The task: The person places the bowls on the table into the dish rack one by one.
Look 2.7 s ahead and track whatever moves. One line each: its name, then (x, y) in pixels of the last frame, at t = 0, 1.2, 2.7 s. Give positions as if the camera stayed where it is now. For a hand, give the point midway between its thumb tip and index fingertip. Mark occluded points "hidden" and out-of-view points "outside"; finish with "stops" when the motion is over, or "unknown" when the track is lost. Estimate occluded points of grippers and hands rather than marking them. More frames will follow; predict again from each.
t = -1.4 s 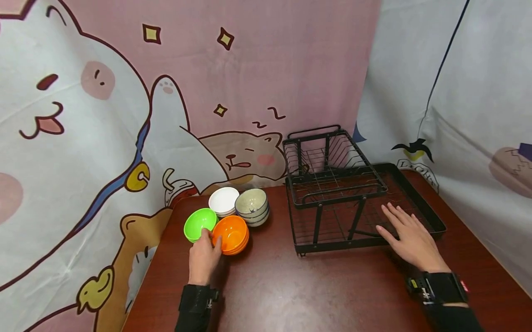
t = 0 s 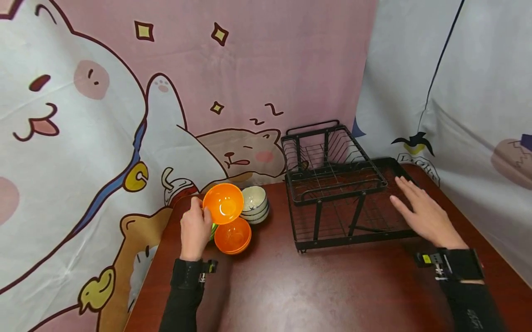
orange plastic bowl: (223, 203) (284, 158) (363, 141)
left hand: (202, 208) (260, 158) (213, 209)
right hand: (397, 189) (314, 145) (373, 125)

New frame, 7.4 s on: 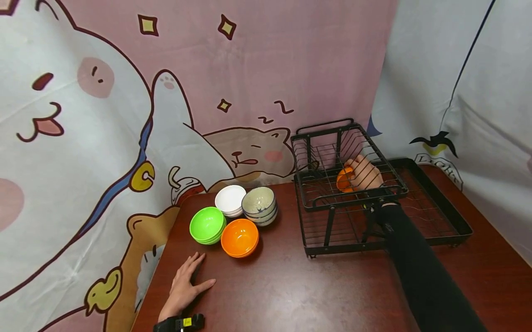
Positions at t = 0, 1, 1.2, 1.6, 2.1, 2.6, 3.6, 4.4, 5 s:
orange plastic bowl: (239, 237) (239, 237) (239, 237) (239, 237) (240, 237) (238, 232) (234, 174) (306, 169) (307, 168)

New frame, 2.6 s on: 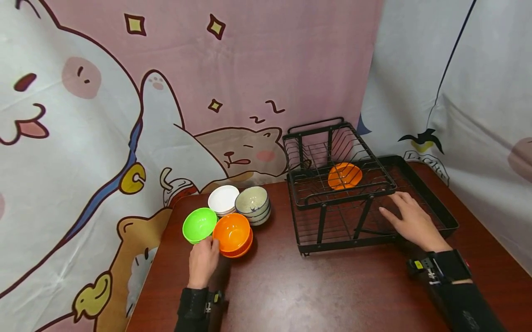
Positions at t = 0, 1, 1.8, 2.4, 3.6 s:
orange plastic bowl: (232, 232) (227, 174) (298, 168) (299, 167) (399, 135)
left hand: (212, 246) (205, 189) (271, 175) (275, 177) (215, 262)
right hand: (387, 202) (396, 134) (301, 154) (308, 153) (409, 129)

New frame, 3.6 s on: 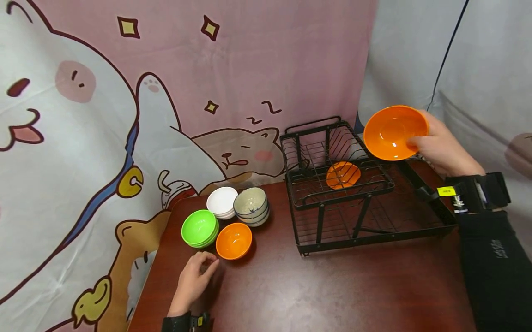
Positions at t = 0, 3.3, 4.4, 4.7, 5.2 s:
orange plastic bowl: (396, 133) hidden (346, 182) stops
left hand: (215, 264) (221, 271) (216, 262) (215, 251) (222, 253)

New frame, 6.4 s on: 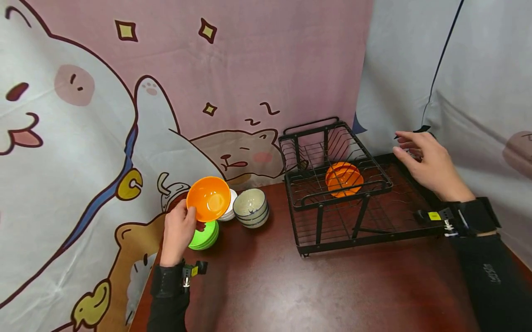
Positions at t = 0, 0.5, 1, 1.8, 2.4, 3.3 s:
orange plastic bowl: (209, 199) (218, 182) (270, 162) (293, 164) (322, 146) (394, 133)
left hand: (193, 209) (203, 189) (251, 164) (276, 162) (270, 183) (252, 256)
right hand: (397, 143) (382, 129) (307, 140) (301, 150) (330, 132) (408, 121)

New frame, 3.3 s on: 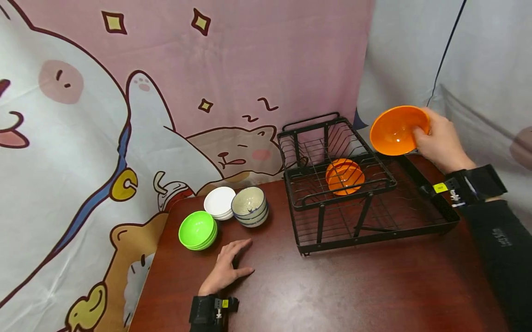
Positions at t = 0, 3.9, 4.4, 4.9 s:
orange plastic bowl: (399, 130) hidden (350, 188) (350, 188)
left hand: (251, 257) (249, 256) (226, 247) (193, 250)

